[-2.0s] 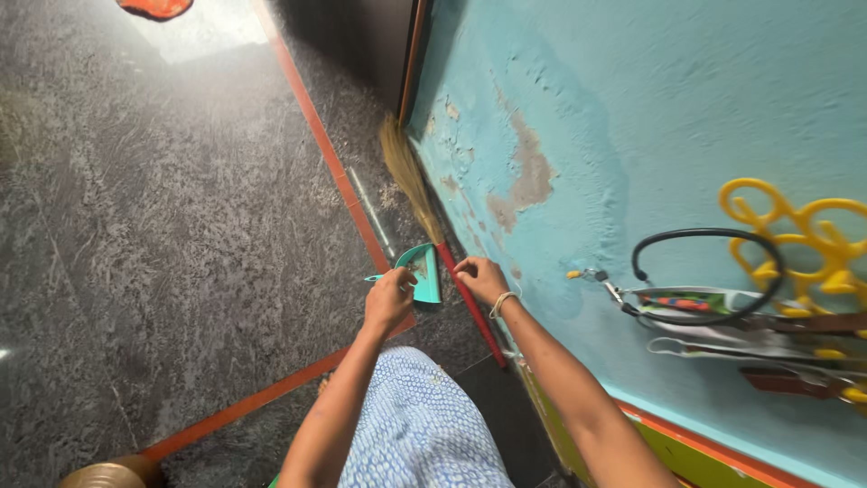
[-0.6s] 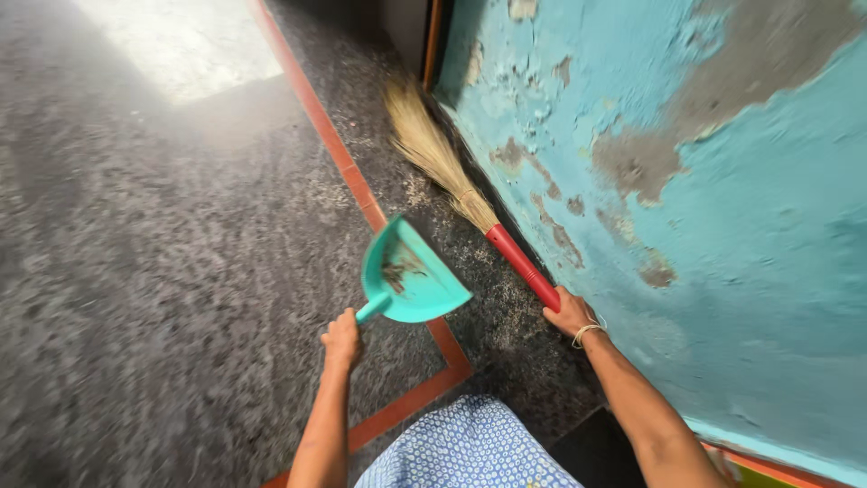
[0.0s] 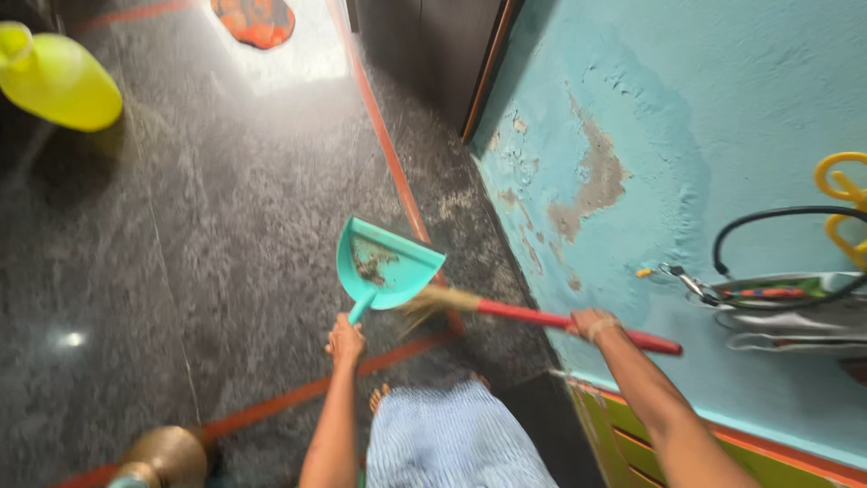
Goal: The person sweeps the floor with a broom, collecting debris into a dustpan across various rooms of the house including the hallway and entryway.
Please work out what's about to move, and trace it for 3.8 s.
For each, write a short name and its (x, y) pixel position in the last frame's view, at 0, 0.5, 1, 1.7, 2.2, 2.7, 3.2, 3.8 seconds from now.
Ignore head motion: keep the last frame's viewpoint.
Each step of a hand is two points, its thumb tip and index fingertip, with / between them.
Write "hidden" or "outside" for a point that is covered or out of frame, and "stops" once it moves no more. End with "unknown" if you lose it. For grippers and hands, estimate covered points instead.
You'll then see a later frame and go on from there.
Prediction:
grass broom with red handle: (499, 310) (493, 312) (506, 295) (453, 249) (441, 180) (420, 174) (420, 196) (388, 276)
teal plastic dustpan: (383, 267) (380, 271) (386, 269) (376, 259) (361, 250) (403, 260) (420, 257) (431, 235)
left hand: (356, 322)/(346, 314) (352, 332)/(343, 324) (354, 328)/(344, 320) (347, 310)/(337, 302) (351, 292)/(341, 286) (389, 286)/(381, 271) (399, 275)/(392, 256) (346, 328)/(337, 311)
right hand: (560, 331)/(570, 320) (563, 331)/(568, 318) (544, 359)/(549, 361) (465, 315)/(465, 314) (470, 239)/(467, 244) (448, 240)/(441, 235) (444, 258)/(440, 253) (448, 339)/(448, 304)

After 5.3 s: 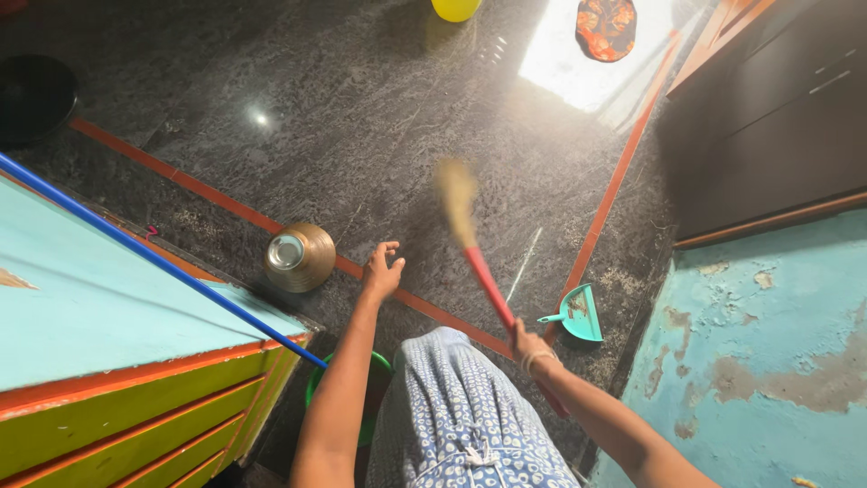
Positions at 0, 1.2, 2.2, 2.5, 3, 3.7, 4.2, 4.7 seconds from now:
grass broom with red handle: (478, 264) (443, 167) (375, 43) (330, 66) (263, 63) (271, 76) (308, 61) (362, 37)
brass pot with steel top: (298, 258) (298, 258) (298, 258) (298, 258) (281, 127) (256, 113) (249, 84) (249, 84)
left hand: (401, 261)/(394, 244) (376, 151)/(368, 139) (324, 112)/(314, 108) (295, 124)/(285, 122) (276, 134)/(257, 148) (279, 148)/(276, 168) (290, 116)/(282, 132) (303, 87)/(296, 95)
right hand: (515, 330)/(525, 315) (481, 202)/(481, 203) (424, 88)/(421, 73) (399, 37)/(400, 31) (347, 41)/(337, 34) (361, 44)/(357, 47) (389, 71)/(386, 63) (384, 69)/(395, 75)

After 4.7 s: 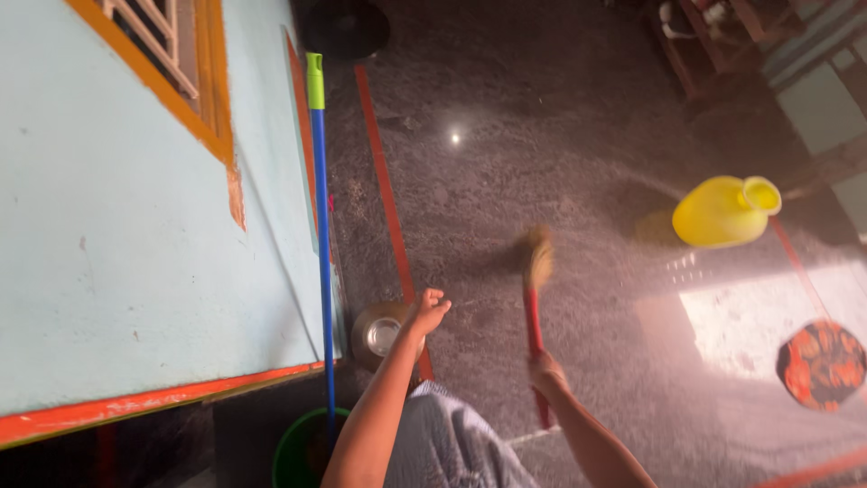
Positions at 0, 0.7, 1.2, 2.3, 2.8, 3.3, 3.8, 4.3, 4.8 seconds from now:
grass broom with red handle: (532, 301) (521, 320) (424, 296) (559, 213) (424, 192) (557, 157) (419, 177) (519, 120) (444, 140)
left hand: (449, 300)/(439, 291) (416, 302)/(413, 292) (484, 283)/(480, 272) (487, 213)/(480, 207) (477, 180)/(470, 176) (454, 173)/(448, 171) (458, 155)/(453, 151) (455, 134)/(452, 131) (443, 124)/(440, 123)
right hand: (525, 350)/(530, 353) (511, 362)/(515, 369) (487, 345)/(484, 327) (582, 258)/(586, 269) (491, 234)/(490, 224) (548, 197)/(553, 207) (487, 206)/(484, 197) (515, 173)/(519, 176) (488, 165)/(489, 167)

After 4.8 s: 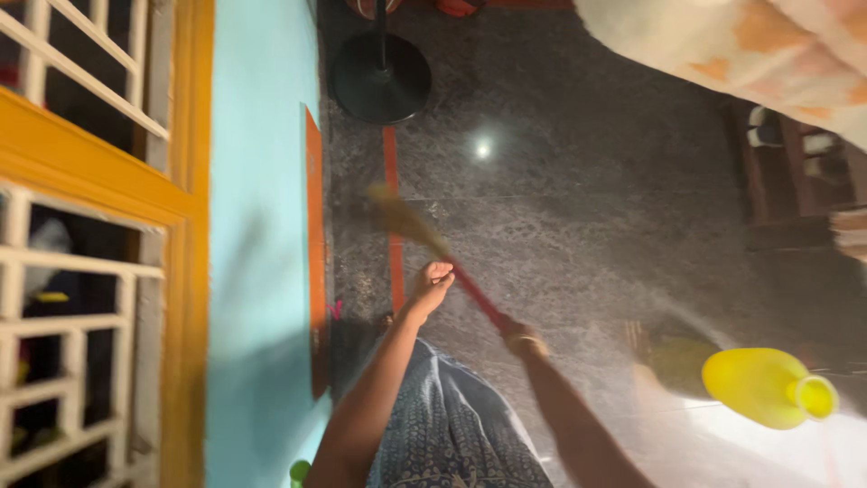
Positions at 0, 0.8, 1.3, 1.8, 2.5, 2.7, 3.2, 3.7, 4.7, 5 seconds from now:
grass broom with red handle: (457, 270) (403, 229) (415, 160) (479, 156) (507, 194) (497, 173) (468, 192) (405, 119) (391, 122) (500, 183)
left hand: (451, 276)/(450, 268) (400, 245)/(399, 240) (396, 209)/(398, 205) (396, 214)/(398, 211) (398, 179)/(400, 175) (401, 161)/(406, 158) (417, 158)/(420, 153) (425, 144)/(427, 137) (450, 137)/(452, 131) (445, 126)/(448, 121)
right hand: (497, 317)/(499, 313) (450, 288)/(456, 273) (453, 251)/(465, 231) (462, 223)/(468, 222) (502, 224)/(500, 233) (462, 229)/(465, 240) (462, 249)/(466, 254) (410, 207)/(419, 199) (428, 189)/(431, 186) (475, 233)/(474, 240)

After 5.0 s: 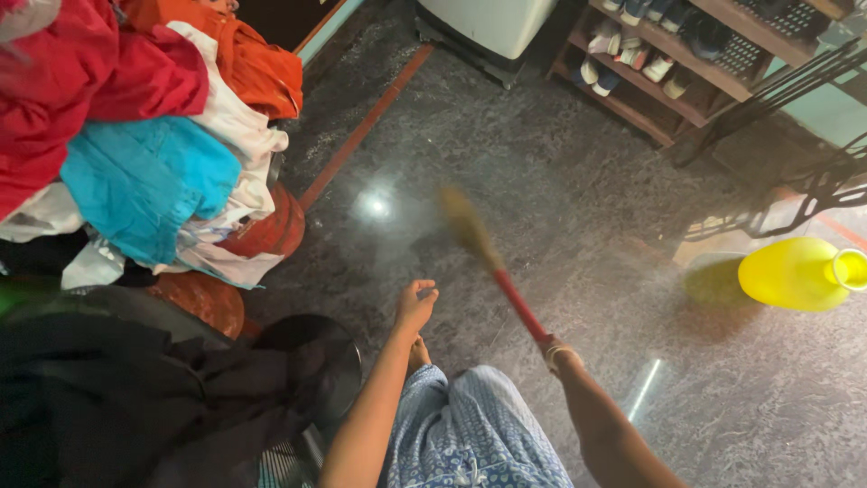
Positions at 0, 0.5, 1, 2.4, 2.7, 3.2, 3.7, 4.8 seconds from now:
grass broom with red handle: (504, 279) (379, 306) (533, 241) (354, 246) (436, 187) (359, 215) (440, 126) (467, 200)
left hand: (436, 291)/(432, 283) (435, 271)/(431, 264) (442, 258)/(438, 251) (391, 228)/(389, 224) (385, 231)/(382, 228) (399, 200)/(384, 193) (387, 164)/(377, 160) (407, 175)/(410, 171)
right hand: (528, 340)/(530, 343) (468, 333)/(464, 317) (544, 297)/(552, 304) (436, 260)/(435, 249) (476, 234)/(484, 232) (438, 214)/(437, 205) (472, 171)/(486, 185) (480, 257)/(485, 267)

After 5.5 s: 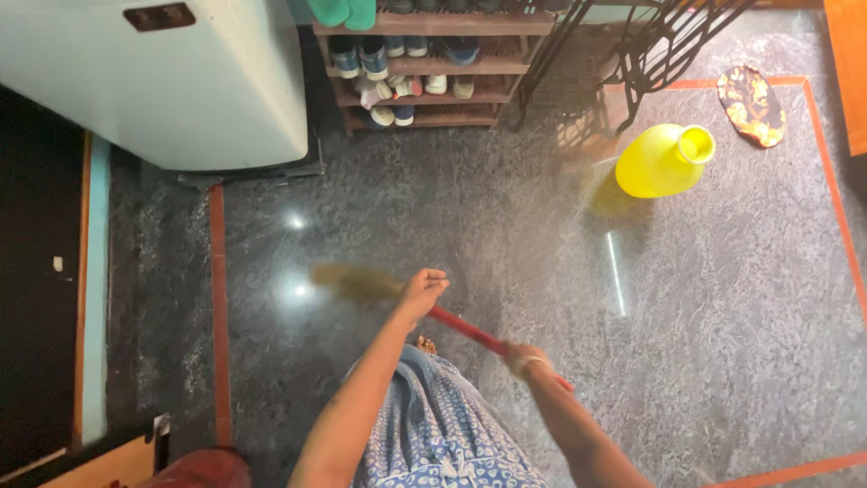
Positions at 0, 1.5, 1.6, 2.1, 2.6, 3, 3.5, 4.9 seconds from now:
grass broom with red handle: (433, 310) (420, 239) (421, 244) (511, 214) (483, 279) (488, 193) (471, 162) (522, 36)
left hand: (444, 285)/(442, 277) (418, 220)/(419, 216) (423, 222)/(424, 218) (444, 247)/(444, 242) (456, 244)/(455, 239) (462, 228)/(461, 224) (441, 182)/(440, 181) (434, 28)/(437, 31)
right hand: (497, 353)/(503, 345) (457, 289)/(465, 285) (466, 296)/(471, 293) (500, 292)/(511, 294) (544, 346)/(551, 344) (491, 273)/(503, 272) (525, 213)/(526, 213) (516, 19)/(511, 27)

